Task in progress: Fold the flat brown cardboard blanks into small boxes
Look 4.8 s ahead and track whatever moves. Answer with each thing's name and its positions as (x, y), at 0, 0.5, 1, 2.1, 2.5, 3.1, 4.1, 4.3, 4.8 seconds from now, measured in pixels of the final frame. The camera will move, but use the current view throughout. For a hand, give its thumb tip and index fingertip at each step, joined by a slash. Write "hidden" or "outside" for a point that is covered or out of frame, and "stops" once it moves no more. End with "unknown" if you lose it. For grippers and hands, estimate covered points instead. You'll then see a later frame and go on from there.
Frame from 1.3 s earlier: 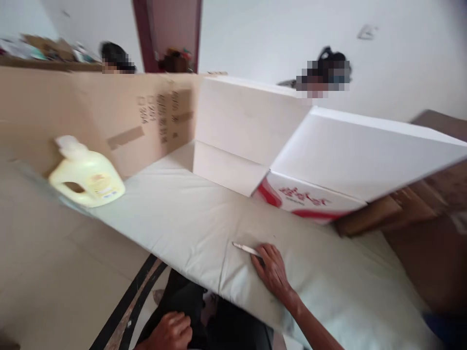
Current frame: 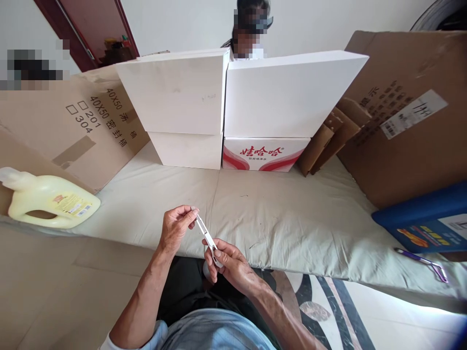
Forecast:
white utility knife: (209, 240) (217, 232) (217, 227) (221, 223) (246, 218) (275, 222) (285, 232) stops
brown cardboard box blank: hidden hidden hidden hidden (230, 166) (228, 171) (217, 183) (219, 187) (218, 189)
left hand: (200, 210)/(199, 213) (209, 208)/(203, 219) (213, 209)/(205, 220) (214, 205)/(205, 217) (196, 180)/(194, 177) (211, 158)/(205, 147) (191, 180)/(180, 168) (190, 182)/(180, 172) (187, 187)/(178, 180)
right hand: (215, 250)/(203, 247) (221, 242)/(209, 245) (218, 242)/(209, 245) (220, 232)/(213, 238) (250, 226)/(246, 230) (278, 221)/(278, 215) (251, 194)/(250, 185) (252, 194)/(255, 182) (273, 185)/(256, 176)

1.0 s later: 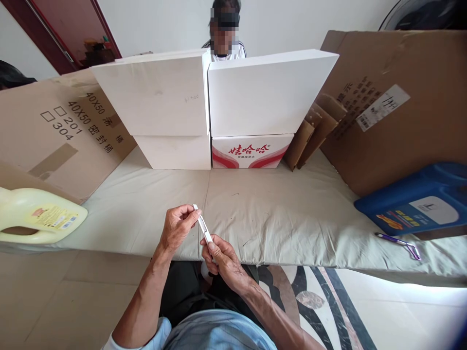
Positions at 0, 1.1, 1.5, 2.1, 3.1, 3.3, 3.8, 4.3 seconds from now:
white utility knife: (204, 228) (209, 223) (236, 216) (265, 218) (272, 227) stops
brown cardboard box blank: hidden hidden (218, 166) (217, 171) (207, 183) (209, 187) (207, 190) (195, 181)
brown cardboard box blank: hidden hidden hidden hidden hidden hidden (206, 174) (214, 161)
left hand: (203, 209)/(196, 222) (204, 206)/(196, 219) (184, 182)/(182, 179) (199, 158)/(193, 148) (181, 182)/(168, 171) (180, 184)/(169, 174) (177, 190)/(167, 183) (158, 181)/(155, 177)
right hand: (209, 242)/(201, 246) (211, 232)/(205, 238) (242, 224)/(238, 228) (268, 217)/(268, 211) (240, 192)/(240, 183) (241, 192)/(244, 180) (260, 181)/(245, 174) (257, 140)/(244, 147)

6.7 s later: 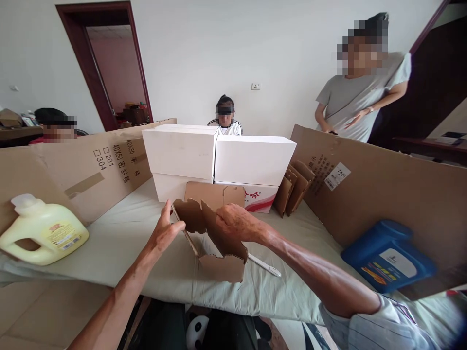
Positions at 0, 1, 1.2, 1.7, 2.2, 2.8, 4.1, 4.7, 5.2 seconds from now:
brown cardboard box blank: (210, 243) (208, 249) (210, 249) (203, 248) (197, 242) (199, 254) (200, 252) stops
left hand: (183, 222)/(170, 198) (190, 233)/(202, 226) (204, 280)/(200, 278) (199, 267)/(186, 270) (193, 272)/(187, 272) (187, 237)/(188, 235) (207, 221)/(216, 200) (209, 220)/(213, 218) (211, 226)/(217, 214)
right hand: (216, 220)/(223, 230) (222, 221)/(216, 211) (224, 217)/(212, 217) (213, 268)/(220, 283) (205, 296)/(207, 287) (213, 292)/(210, 288) (196, 278)/(203, 282) (200, 300)/(204, 248) (210, 268)/(205, 256)

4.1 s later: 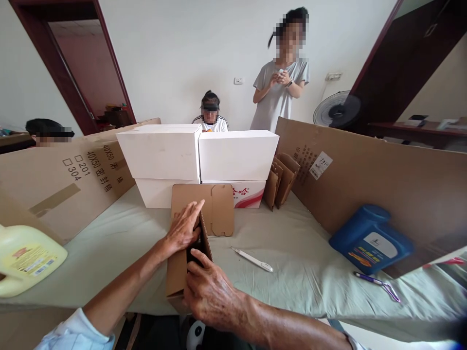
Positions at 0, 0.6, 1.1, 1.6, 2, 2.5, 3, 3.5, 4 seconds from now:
brown cardboard box blank: (187, 261) (187, 262) (189, 258) (189, 263) (188, 261) (190, 259) (195, 263) (187, 250) (194, 257)
left hand: (193, 225)/(201, 202) (196, 224)/(201, 221) (199, 230)/(204, 216) (199, 230)/(204, 215) (178, 273)/(201, 228) (165, 266)/(210, 234) (163, 267)/(192, 222) (165, 269)/(177, 250) (181, 268)/(180, 263)
right hand: (183, 290)/(191, 293) (187, 316)/(190, 256) (199, 276)/(192, 263) (191, 301)/(190, 260) (191, 306)/(189, 260) (192, 302)/(190, 265) (219, 272)/(225, 230) (222, 266)/(220, 222) (197, 291)/(207, 249)

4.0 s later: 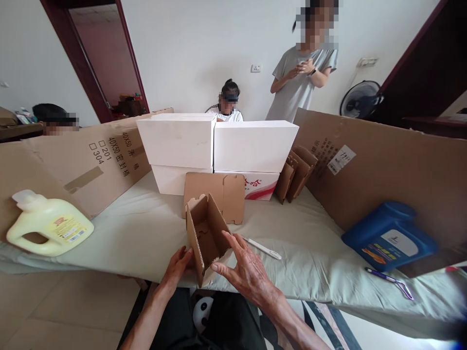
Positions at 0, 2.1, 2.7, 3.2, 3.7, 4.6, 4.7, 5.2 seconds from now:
brown cardboard box blank: (208, 238) (204, 238) (205, 244) (205, 241) (205, 240) (202, 248) stops
left hand: (195, 246)/(193, 244) (185, 215)/(194, 211) unknown
right hand: (212, 265)/(221, 232) (211, 263)/(209, 251) (214, 277)/(214, 280) (211, 260)/(206, 237) (204, 267)/(203, 237) (190, 283)/(201, 254) (188, 281)/(200, 254) (196, 264)/(198, 255)

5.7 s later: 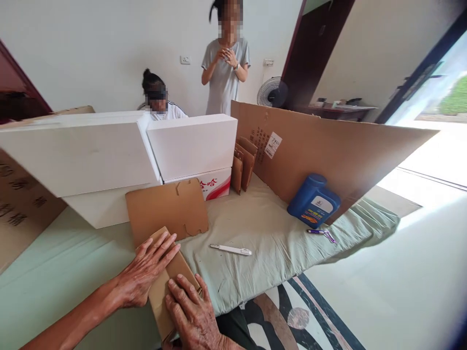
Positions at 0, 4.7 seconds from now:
brown cardboard box blank: (171, 285) (261, 125)
right hand: (167, 320)/(163, 300) (255, 143)/(278, 125)

